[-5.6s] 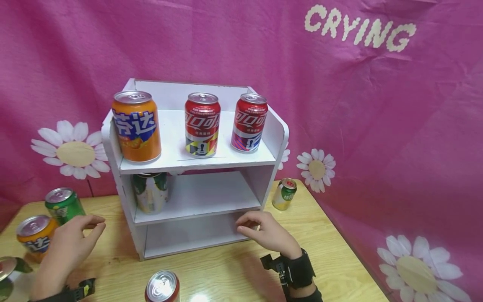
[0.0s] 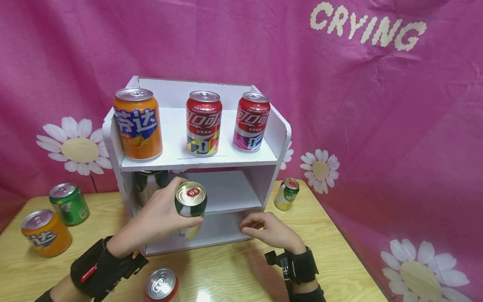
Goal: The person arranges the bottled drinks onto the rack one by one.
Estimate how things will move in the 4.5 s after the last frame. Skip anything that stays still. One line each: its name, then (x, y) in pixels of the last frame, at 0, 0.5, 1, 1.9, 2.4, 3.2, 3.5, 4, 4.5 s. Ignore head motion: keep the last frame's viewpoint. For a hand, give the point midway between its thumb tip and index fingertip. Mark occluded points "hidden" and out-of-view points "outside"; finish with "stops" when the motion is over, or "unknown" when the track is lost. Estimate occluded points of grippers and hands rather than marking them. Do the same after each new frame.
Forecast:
green and white kvass can: (191, 209) (196, 198) (198, 191) stops
left hand: (201, 199) (207, 188) (208, 177) stops
right hand: (245, 227) (246, 229) (245, 229) (246, 236) stops

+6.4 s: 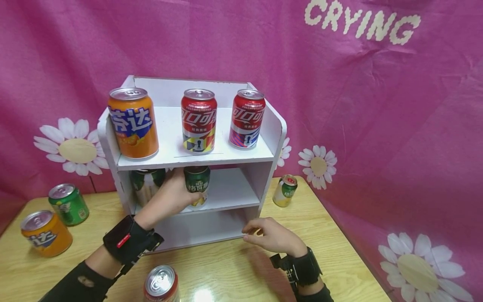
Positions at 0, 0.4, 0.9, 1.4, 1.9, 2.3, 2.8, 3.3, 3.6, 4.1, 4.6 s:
left hand: (202, 174) (203, 173) (202, 173) (199, 176) (182, 208) (143, 221) (119, 217) (123, 217) stops
right hand: (246, 233) (246, 232) (246, 232) (246, 232) (248, 231) (252, 228) (271, 212) (291, 187) (289, 180) stops

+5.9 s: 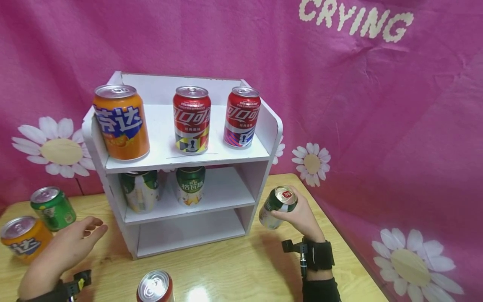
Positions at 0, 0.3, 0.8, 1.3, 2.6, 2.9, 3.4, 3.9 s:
green and white kvass can: (277, 207) (274, 210) (256, 206) (242, 197) (236, 187) (236, 186) (235, 183) (234, 182)
right hand: (276, 199) (272, 201) (255, 198) (241, 189) (235, 180) stops

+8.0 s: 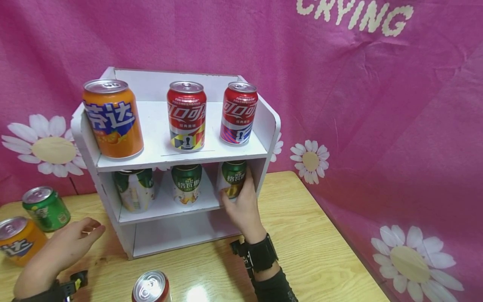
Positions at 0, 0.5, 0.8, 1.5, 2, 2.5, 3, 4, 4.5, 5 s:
red Coca-Cola can: (152, 291) (152, 291) (152, 291) (152, 291) (152, 291) (152, 291) (150, 290) (174, 248) (174, 238) (171, 231)
right hand: (238, 177) (238, 178) (238, 178) (239, 182) (208, 230) (164, 280) (153, 286) (175, 246) (175, 237) (172, 225)

